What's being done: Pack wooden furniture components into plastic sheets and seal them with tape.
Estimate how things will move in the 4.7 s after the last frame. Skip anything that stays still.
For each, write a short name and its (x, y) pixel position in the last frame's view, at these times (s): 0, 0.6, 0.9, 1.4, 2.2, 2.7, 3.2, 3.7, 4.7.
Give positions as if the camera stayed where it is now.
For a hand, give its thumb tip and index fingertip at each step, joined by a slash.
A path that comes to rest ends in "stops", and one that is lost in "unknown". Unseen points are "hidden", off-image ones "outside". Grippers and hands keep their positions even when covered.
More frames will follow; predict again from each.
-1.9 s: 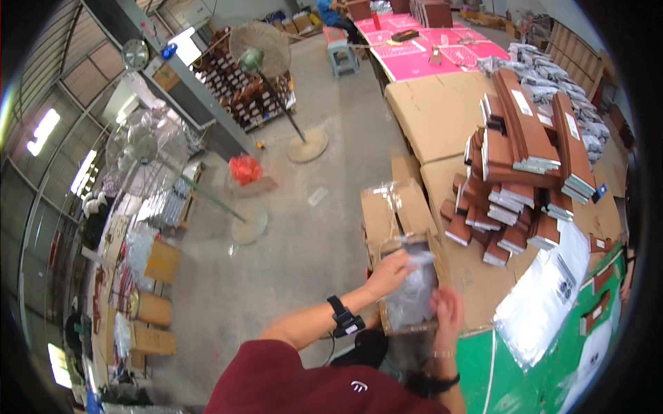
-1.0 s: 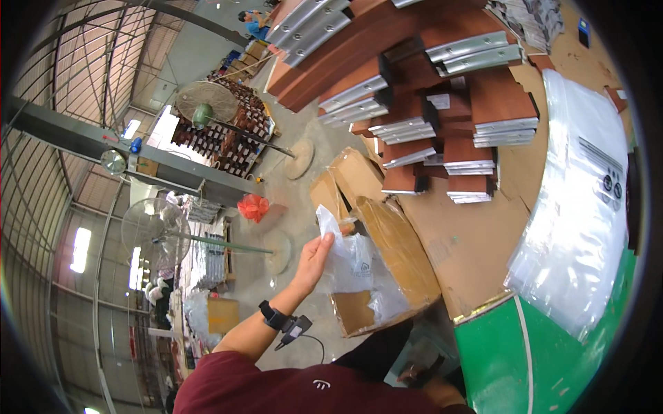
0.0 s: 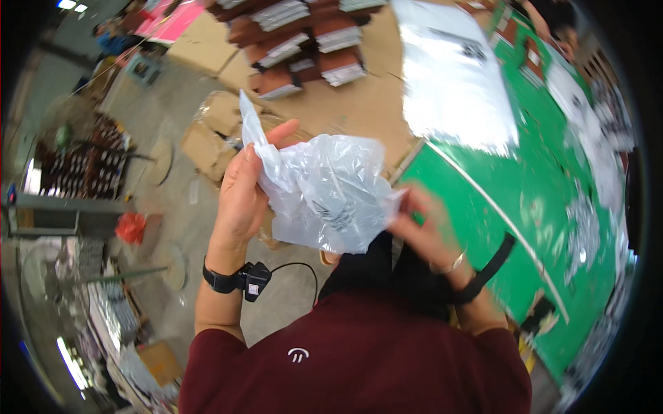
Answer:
small translucent plastic sheet: (323, 188) (438, 247) (461, 226) (473, 214) (485, 206) (478, 212) (477, 191) (475, 201) (471, 221)
bundle of brown wooden pieces: outside outside outside outside outside outside outside (530, 226) (513, 214)
left hand: (247, 144)/(291, 129) (417, 246)/(418, 187) (434, 206)/(433, 170) (448, 241)/(481, 215) (467, 246)/(485, 202) (456, 236)/(473, 203) (449, 229)/(466, 197) unknown
right hand: (383, 222)/(386, 207) (449, 248)/(464, 216) (493, 241)/(509, 216) (494, 222)/(505, 199) (505, 200)/(511, 164) outside (583, 53)/(561, 48) (522, 265)/(531, 261) (516, 270)/(545, 242)

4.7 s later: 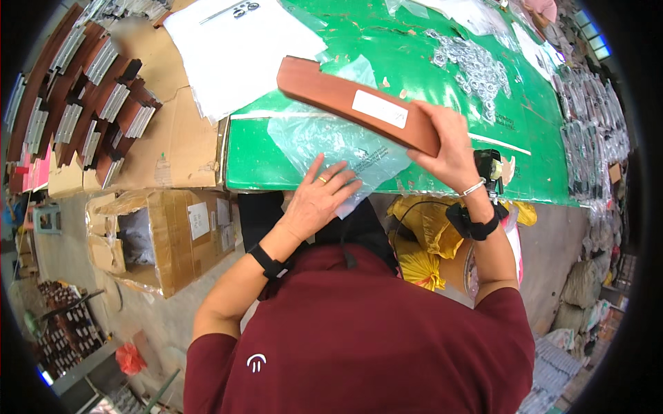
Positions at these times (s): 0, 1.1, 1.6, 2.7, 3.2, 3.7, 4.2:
small translucent plastic sheet: (331, 145) (319, 120) (327, 105) (324, 153) (321, 161) stops
bundle of brown wooden pieces: (357, 106) (346, 88) (320, 148) (322, 102) (315, 136) (337, 132) (337, 132)
large clear printed plastic bag: (243, 50) (243, 50) (243, 50) (243, 50) (243, 50) (236, 49) (246, 29)
left hand: (342, 207)/(361, 183) (338, 167)/(341, 156) (204, 131)/(201, 124) (311, 192)/(322, 181) (255, 78)/(249, 68) (239, 70)/(234, 71) (223, 41)/(221, 47)
right hand: (416, 151)/(420, 101) (396, 153)/(397, 100) (375, 182)/(364, 131) (383, 166)/(386, 98) (373, 164)/(357, 118) (348, 118)/(352, 86) (256, 97)/(260, 100)

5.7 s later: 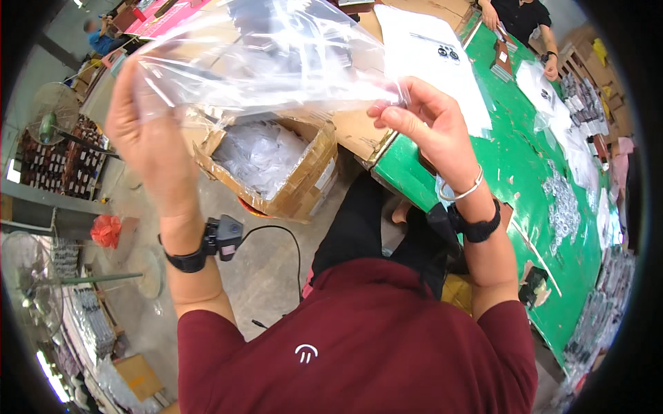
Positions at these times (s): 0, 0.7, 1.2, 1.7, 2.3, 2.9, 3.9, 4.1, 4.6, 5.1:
small translucent plastic sheet: hidden (435, 209) (446, 200) (423, 190) hidden hidden hidden hidden hidden hidden
bundle of brown wooden pieces: hidden (443, 183) (449, 186) (453, 192) (470, 171) (487, 168) (476, 168) (477, 156) (430, 114) (416, 125)
large clear printed plastic bag: (269, 62) (430, 102) (404, 68) (421, 101) (488, 139) (492, 173) (501, 157) (502, 169) (464, 134) (453, 133)
left hand: (163, 72)/(169, 50) (377, 77)/(383, 69) (418, 47)/(412, 37) (458, 138)/(469, 110) (477, 215)/(499, 216) (451, 178)/(454, 146) (490, 131)/(475, 93) (501, 170)/(488, 122) (438, 98)/(437, 88) (419, 107)/(417, 94)
right hand: (388, 108)/(379, 94) (462, 222)/(479, 190) (467, 226)/(483, 199) (462, 211)/(453, 200) (475, 196)/(467, 179) (480, 201)/(474, 183) (461, 208)/(466, 187) (459, 201)/(462, 185) (474, 249)/(484, 208) (499, 200)/(526, 178)

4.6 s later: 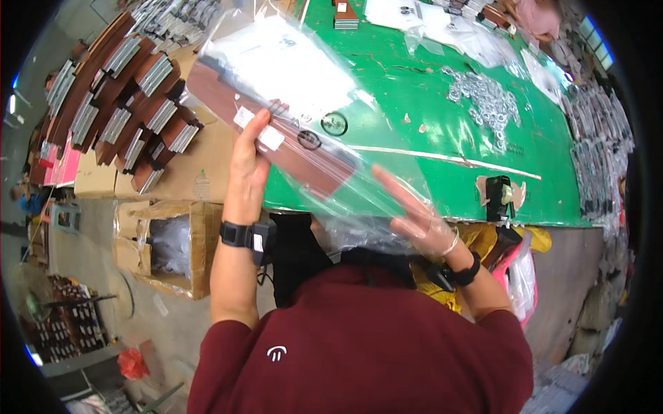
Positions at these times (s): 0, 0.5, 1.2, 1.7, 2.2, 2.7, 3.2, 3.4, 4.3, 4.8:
bundle of brown wooden pieces: (271, 132) (270, 150) (332, 166) (337, 152) (339, 174) (348, 164) (343, 187) (345, 173) stops
large clear printed plastic bag: (309, 129) (308, 130) (333, 154) (330, 157) (342, 177) (334, 140) (357, 170) (351, 167) (379, 158) (366, 152)
small packet of metal rings: hidden hidden hidden hidden hidden hidden hidden hidden (466, 170) (479, 140)
left hand: (270, 112)/(272, 99) (258, 134)/(260, 117) (282, 176)/(269, 147) (280, 169)/(275, 145) (291, 190)/(290, 159) (280, 159)/(284, 145) (278, 152)/(276, 155) (281, 155)/(276, 160) (373, 145)/(386, 121) (430, 149)/(436, 145)
right hand: (393, 223)/(382, 176) (391, 160)/(412, 115) (400, 129)/(395, 127) (410, 155)/(407, 127) (410, 161)/(397, 148) (403, 98)/(393, 92) (415, 155)/(411, 153) (448, 126)/(451, 114) (460, 174)/(461, 167) (473, 151)/(468, 144)

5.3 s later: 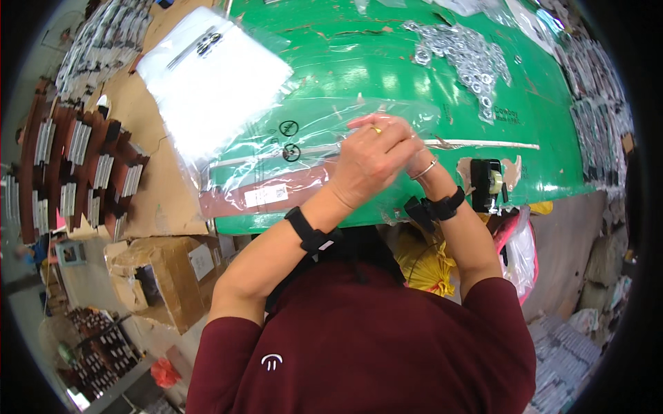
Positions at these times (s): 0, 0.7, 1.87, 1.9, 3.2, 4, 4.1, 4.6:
bundle of brown wooden pieces: (275, 190) (281, 190) (286, 190) (285, 189) (291, 187) (271, 192) (271, 192) (277, 187)
large clear printed plastic bag: (306, 153) (315, 168) (328, 160) (327, 160) (322, 161) (282, 163) (282, 159) (277, 161)
small packet of metal rings: (359, 143) (251, 174) stops
left hand: (405, 146)/(412, 142) (323, 165)/(320, 151) (334, 161)/(338, 147) (338, 167)/(342, 153) (353, 173)/(362, 159) (277, 130)/(285, 101) (301, 168)/(298, 144) (347, 210)/(350, 186)
right hand: (369, 138)/(359, 123) (405, 159)/(383, 149) (407, 159)/(424, 146) (406, 158)/(423, 146) (414, 149)/(421, 152) (311, 171)/(314, 170) (312, 168)/(317, 170) (302, 160)/(318, 162)

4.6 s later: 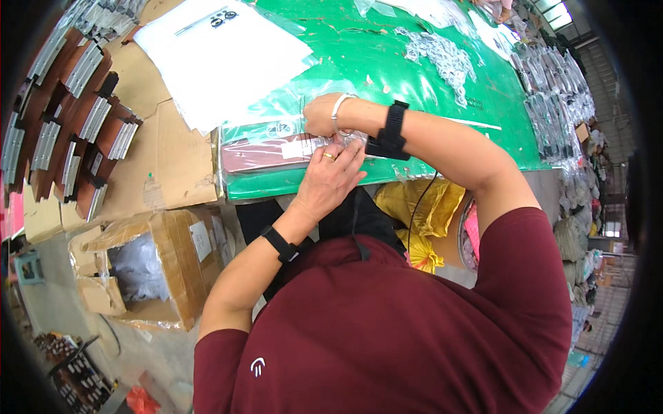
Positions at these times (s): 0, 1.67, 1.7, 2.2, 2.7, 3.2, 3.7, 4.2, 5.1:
bundle of brown wooden pieces: (293, 152) (289, 159) (288, 160) (279, 162) (283, 158) (278, 158) (278, 159) (284, 156) (320, 140)
large clear printed plastic bag: (290, 129) (297, 122) (297, 122) (297, 145) (303, 142) (296, 141) (299, 143) (305, 143) (339, 129)
left hand: (359, 175)/(366, 149) (337, 159)/(341, 144) (337, 160)/(341, 144) (335, 160)/(334, 141) (318, 168)/(322, 157) (328, 146)/(335, 125) (324, 167)/(327, 158) (338, 159)/(352, 119) (351, 147)/(366, 116)
right hand: (314, 130)/(327, 135) (331, 79)/(338, 80) (333, 78)/(339, 80) (371, 141)/(369, 133) (360, 155)/(360, 149) (360, 150)/(361, 146) (361, 154)/(362, 150) (369, 156)/(371, 152) (373, 148)/(378, 125)

